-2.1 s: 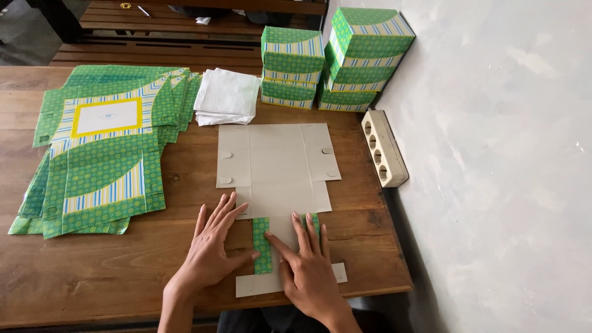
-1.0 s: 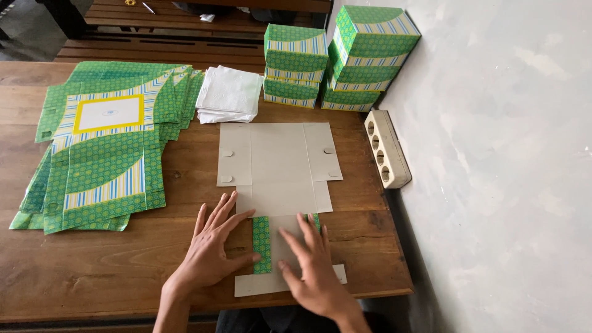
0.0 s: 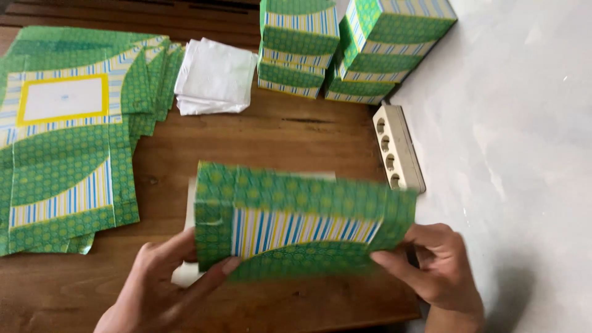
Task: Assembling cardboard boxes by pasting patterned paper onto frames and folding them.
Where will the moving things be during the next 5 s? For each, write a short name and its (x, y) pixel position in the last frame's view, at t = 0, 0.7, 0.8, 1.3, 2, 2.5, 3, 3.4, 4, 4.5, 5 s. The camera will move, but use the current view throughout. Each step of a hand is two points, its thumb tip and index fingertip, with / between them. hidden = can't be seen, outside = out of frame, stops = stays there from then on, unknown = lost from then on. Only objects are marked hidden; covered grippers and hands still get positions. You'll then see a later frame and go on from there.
green patterned cardboard box blank: (298, 227) (264, 242) (264, 242) (258, 244) (257, 249) stops
left hand: (234, 265)/(215, 268) (288, 234)/(294, 188) (289, 234)/(293, 190) (284, 237)/(290, 178) (282, 241)/(285, 181) (284, 241)/(287, 195) stops
right hand: (375, 255)/(376, 250) (305, 198)/(327, 204) (310, 191)/(318, 202) (286, 205)/(284, 188) (296, 187)/(299, 160) (288, 232)/(292, 158) (288, 194)/(291, 159) (293, 179)/(293, 157) (284, 221)/(295, 155) (291, 176)/(296, 156) (285, 220)/(295, 156)

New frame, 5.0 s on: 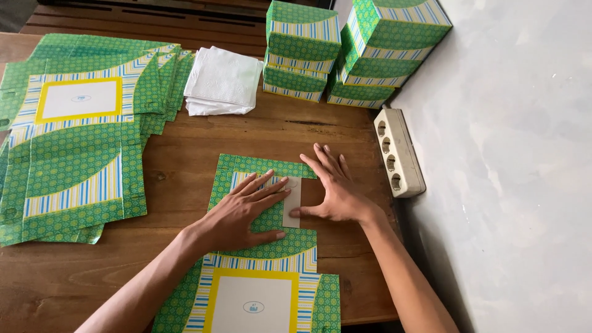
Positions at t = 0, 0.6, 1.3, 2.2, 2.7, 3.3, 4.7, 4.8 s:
green patterned cardboard box blank: (260, 248) (260, 248) (260, 251) (258, 241) (257, 245) (263, 234) stops
left hand: (286, 237)/(291, 193) (282, 236)/(285, 190) (222, 231)/(213, 182) (235, 203)/(222, 156) (233, 208)/(210, 175) (210, 179)/(202, 149) (227, 173)/(226, 167) (232, 179)/(228, 170)
right hand: (289, 218)/(299, 157) (293, 183)/(299, 158) (280, 215)/(244, 194) (254, 201)/(232, 182) (246, 209)/(223, 191) (254, 197)/(242, 173) (256, 196)/(236, 184) (256, 197)/(236, 186)

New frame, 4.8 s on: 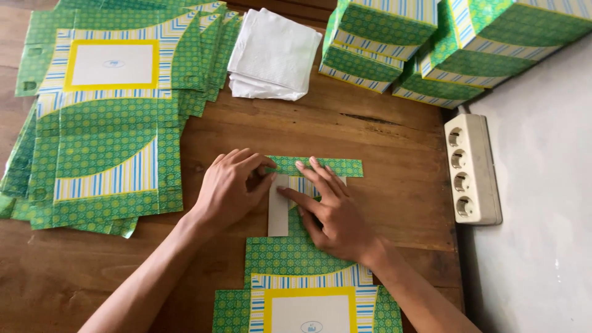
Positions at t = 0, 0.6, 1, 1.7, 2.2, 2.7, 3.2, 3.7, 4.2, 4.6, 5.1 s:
green patterned cardboard box blank: (307, 254) (307, 254) (307, 256) (308, 256) (308, 256) (308, 256) (310, 256) (314, 251) (313, 251) (307, 243) (340, 228)
left hand: (274, 180)/(271, 168) (268, 209)/(260, 153) (272, 235)/(273, 158) (269, 192)/(264, 152) (265, 230)/(271, 161) (266, 200)/(266, 159) (272, 194)/(266, 158) (298, 220)/(265, 154) (270, 199)/(266, 187) (263, 184)/(270, 172) (277, 212)/(279, 203)
right hand: (301, 207)/(280, 191) (300, 205)/(280, 189) (301, 206)/(281, 190) (302, 206)/(281, 190) (302, 206)/(281, 189) (303, 206)/(281, 190) (310, 211)/(289, 187) (341, 212)/(360, 155) (358, 210)/(378, 184) (366, 213)/(369, 190) (412, 226)/(400, 191)

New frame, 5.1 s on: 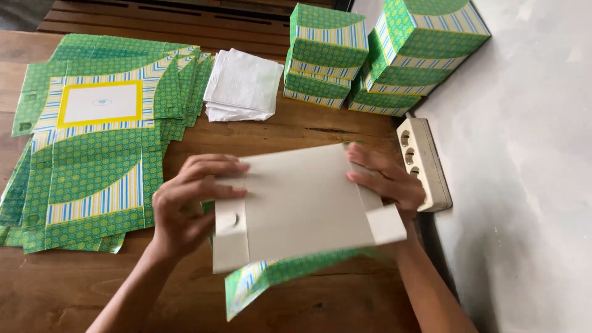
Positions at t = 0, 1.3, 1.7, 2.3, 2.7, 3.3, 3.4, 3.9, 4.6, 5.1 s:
green patterned cardboard box blank: (301, 213) (283, 199) (266, 215) (248, 203) (243, 206) (249, 212) (252, 219) (250, 224) stops
left hand: (247, 204)/(247, 195) (294, 255)/(268, 251) (246, 222)/(236, 198) (156, 143)/(149, 118) (264, 203)/(256, 169) (248, 206)/(275, 193) (269, 233)/(294, 214) (298, 292)/(303, 208) stops
right hand: (360, 205)/(349, 180) (358, 208)/(345, 194) (348, 232)/(333, 218) (308, 217)/(324, 223) (307, 213)/(300, 208) (328, 220)/(325, 224) (330, 227)/(323, 226) (328, 204)/(319, 198) (323, 216)/(318, 217) (321, 211)/(317, 202)

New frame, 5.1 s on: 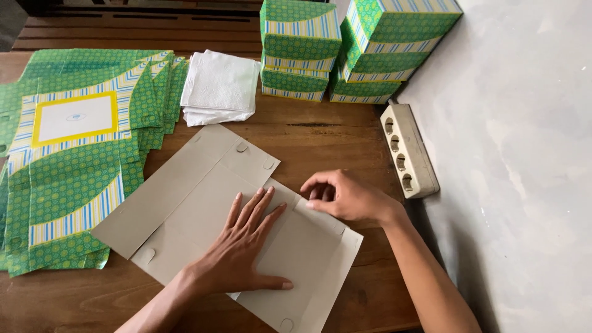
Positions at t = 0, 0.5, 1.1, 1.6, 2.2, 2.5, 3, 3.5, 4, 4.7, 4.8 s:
green patterned cardboard box blank: (236, 228) (239, 230) (243, 231) (262, 245) (266, 250) (265, 252) (267, 256) (269, 257) (264, 259) stops
left hand: (292, 288)/(285, 204) (298, 291)/(278, 196) (300, 287)/(291, 212) (313, 308)/(314, 241) (301, 299)/(306, 265) (268, 214)/(262, 208) (281, 240)/(272, 192) (282, 253)/(274, 192) (278, 262)/(281, 198) stops
right hand: (305, 206)/(302, 198) (296, 197)/(293, 200) (306, 194)/(303, 194) (301, 189)/(300, 176) (295, 193)/(304, 206) (279, 216)/(276, 217) (281, 209)/(278, 173) (284, 202)/(279, 168) (293, 240)/(280, 177) (284, 196)/(279, 178) (284, 204)/(277, 178)

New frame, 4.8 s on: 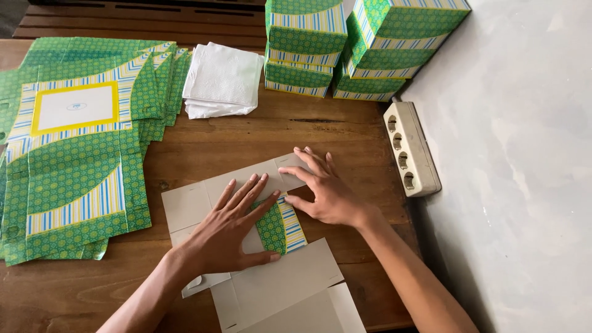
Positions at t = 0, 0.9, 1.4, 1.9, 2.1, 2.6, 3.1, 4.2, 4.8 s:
green patterned cardboard box blank: (264, 254) (265, 255) (265, 255) (266, 253) (266, 255) (275, 259) (285, 261) (304, 254) (305, 254)
left hand: (279, 257)/(281, 192) (280, 258)/(279, 193) (279, 259)/(278, 194) (282, 259)/(276, 193) (281, 260)/(274, 191) (250, 246)/(238, 174) (231, 257)/(218, 195) (220, 209)/(196, 162) (256, 240)/(266, 192)
right hand: (285, 200)/(278, 173) (286, 204)/(278, 172) (286, 229)/(277, 172) (286, 200)/(279, 172) (285, 197)/(270, 177) (310, 182)/(304, 195) (315, 175)/(306, 194) (267, 205)/(263, 175) (280, 193)/(264, 181)

